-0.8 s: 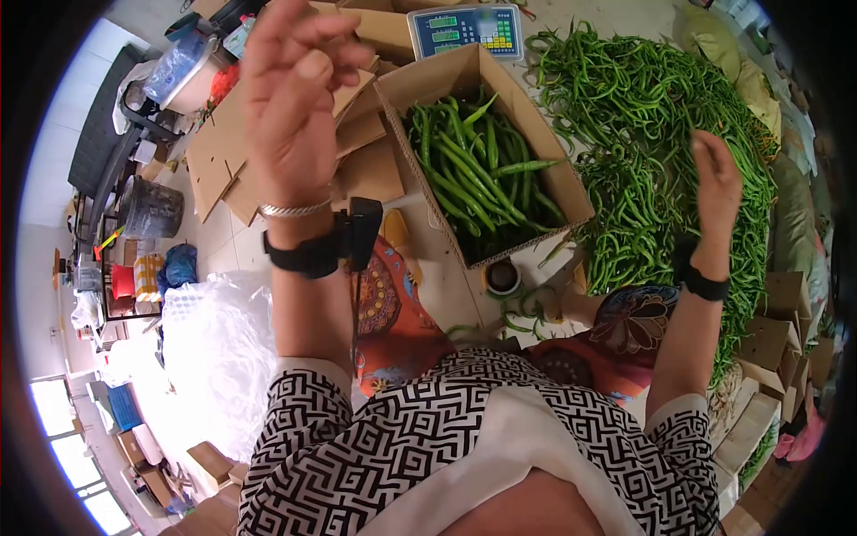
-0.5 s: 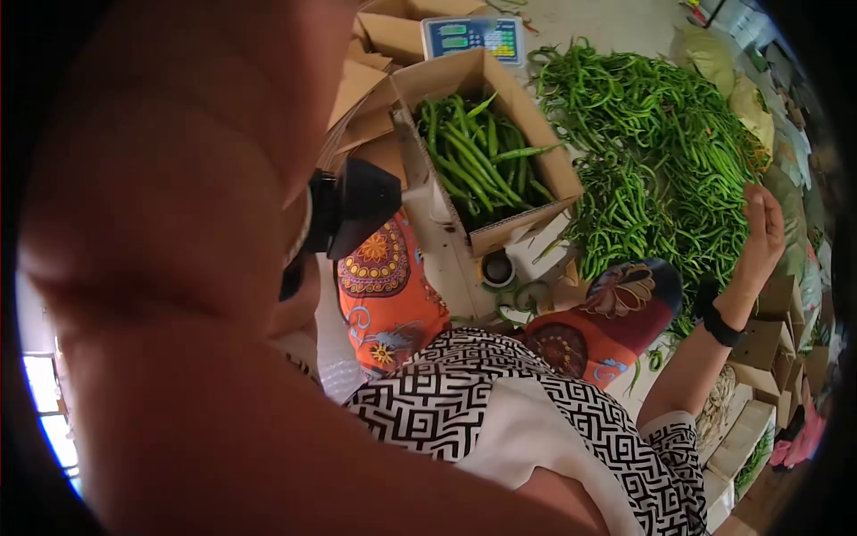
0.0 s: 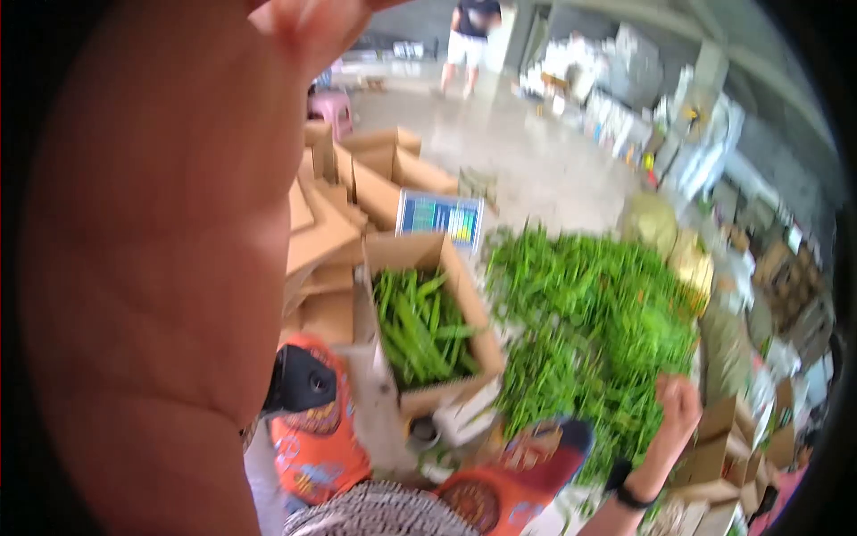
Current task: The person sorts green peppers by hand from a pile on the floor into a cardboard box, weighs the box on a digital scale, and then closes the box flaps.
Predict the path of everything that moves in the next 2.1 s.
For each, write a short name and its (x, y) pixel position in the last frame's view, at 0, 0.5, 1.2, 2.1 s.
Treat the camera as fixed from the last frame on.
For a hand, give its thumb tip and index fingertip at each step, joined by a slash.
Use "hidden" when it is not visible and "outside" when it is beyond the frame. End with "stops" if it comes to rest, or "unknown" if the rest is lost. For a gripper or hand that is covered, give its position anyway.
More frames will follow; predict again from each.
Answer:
right hand: (671, 387)/(667, 387) (661, 410)/(656, 409) (645, 401)/(644, 391) (452, 367)/(468, 360)

